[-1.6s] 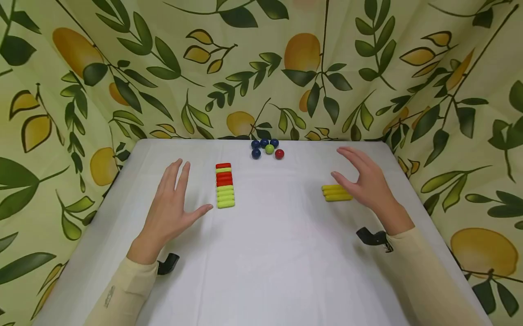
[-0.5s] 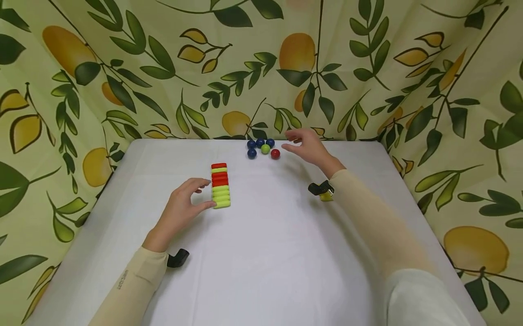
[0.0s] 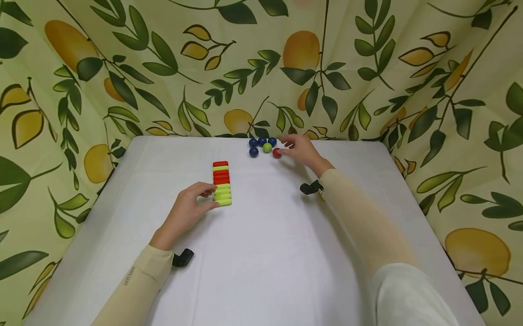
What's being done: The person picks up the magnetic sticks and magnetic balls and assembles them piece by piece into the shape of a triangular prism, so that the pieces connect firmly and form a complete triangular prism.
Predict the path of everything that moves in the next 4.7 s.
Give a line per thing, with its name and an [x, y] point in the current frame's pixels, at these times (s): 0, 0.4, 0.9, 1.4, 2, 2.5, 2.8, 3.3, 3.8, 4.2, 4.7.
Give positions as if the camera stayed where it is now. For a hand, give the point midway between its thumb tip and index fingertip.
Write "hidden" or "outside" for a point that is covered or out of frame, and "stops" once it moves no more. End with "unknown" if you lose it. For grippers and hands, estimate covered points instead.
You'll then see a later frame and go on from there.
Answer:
red magnetic ball: [277, 153] [277, 153] [276, 150] [282, 156] [280, 169] stops
lime green magnetic stick: [223, 203] [223, 203] [223, 203] [223, 203] [223, 203] [223, 203] [225, 206] [226, 205] [238, 182] [250, 170] [258, 167]
left hand: [218, 198] [219, 198] [218, 196] [218, 198] [222, 200] [226, 206] [226, 209] [227, 208] [241, 186] [251, 173] [261, 168]
right hand: [281, 145] [279, 150] [278, 150] [284, 156] [282, 168] [282, 172] stops

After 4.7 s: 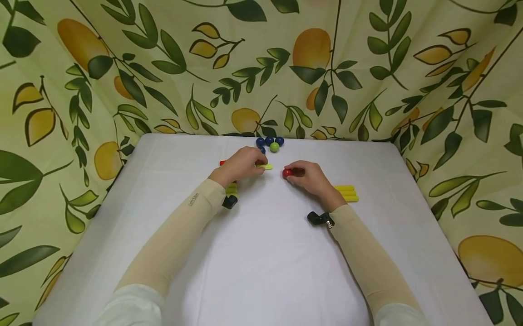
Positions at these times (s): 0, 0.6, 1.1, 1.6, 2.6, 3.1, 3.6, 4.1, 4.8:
lime green magnetic stick: [265, 167] [274, 172] stops
blue magnetic ball: [262, 151] [262, 151] [262, 151] [262, 151] [262, 151] [263, 151] [262, 147] [257, 149] [258, 168]
left hand: [268, 168] [277, 174] [279, 174] [276, 166] [263, 146] [266, 151] [265, 148] [260, 150] [261, 169]

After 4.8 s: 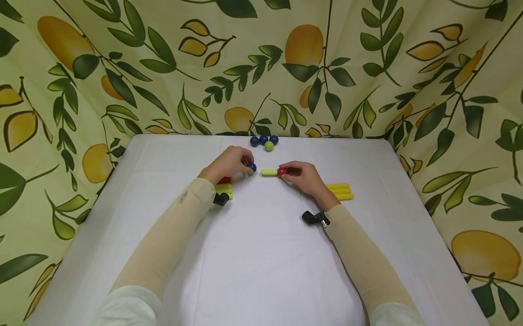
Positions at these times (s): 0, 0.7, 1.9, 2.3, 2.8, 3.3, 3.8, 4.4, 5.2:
blue magnetic ball: [252, 168] [257, 171] [255, 168] [259, 166] [261, 164] stops
red magnetic stick: [220, 163] [220, 163] [220, 163] [220, 163] [221, 162] [222, 160] [241, 162] [260, 173] [272, 178]
left hand: [255, 169] [261, 172] [248, 156] [229, 151] [222, 160] [224, 160] [243, 163] [263, 175] [273, 177]

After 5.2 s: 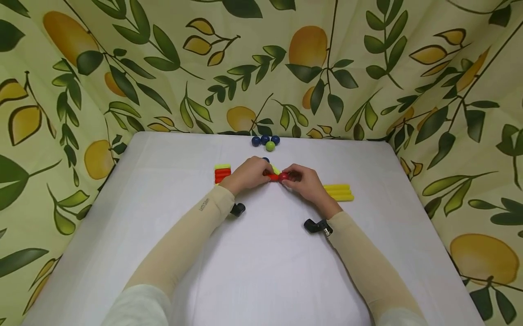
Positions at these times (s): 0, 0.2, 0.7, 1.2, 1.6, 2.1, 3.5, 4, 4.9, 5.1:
blue magnetic ball: [266, 161] [266, 161] [268, 161] [273, 161] [276, 161] stops
blue magnetic ball: [256, 141] [256, 141] [256, 141] [256, 141] [256, 141] [256, 141] [256, 142] [255, 142] [258, 168] [258, 169]
left hand: [274, 177] [274, 178] [273, 178] [274, 178] [273, 177] [265, 153] [260, 141] [259, 142] [262, 168] [261, 170]

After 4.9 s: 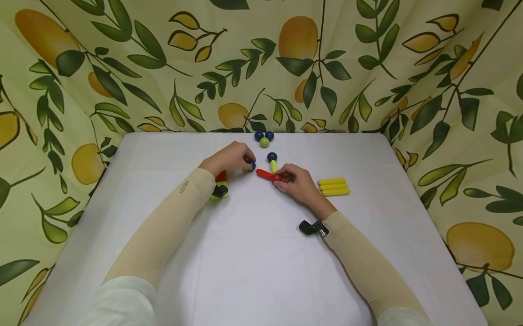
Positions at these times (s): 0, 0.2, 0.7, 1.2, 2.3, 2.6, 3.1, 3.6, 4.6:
lime green magnetic stick: hidden hidden hidden hidden [219, 163] [220, 163] [239, 147] [260, 151] [264, 162]
left hand: [256, 165] [255, 167] [258, 168] [240, 147] [219, 162] [221, 162] [241, 149] [263, 152] [266, 162]

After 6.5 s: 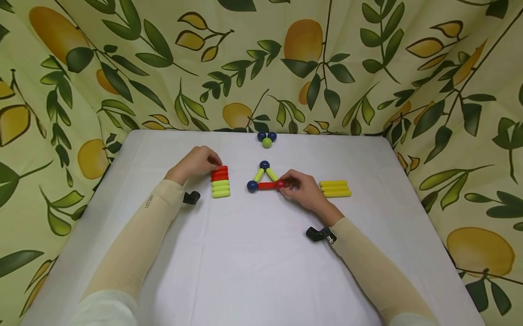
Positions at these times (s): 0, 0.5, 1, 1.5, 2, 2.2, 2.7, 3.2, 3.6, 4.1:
red magnetic stick: [221, 168] [222, 165] [230, 158] [249, 146] [263, 150] [264, 152] [265, 155] stops
left hand: [219, 167] [222, 165] [231, 158] [251, 145] [265, 150] [268, 152] [269, 156] [245, 149] [220, 169] [221, 170]

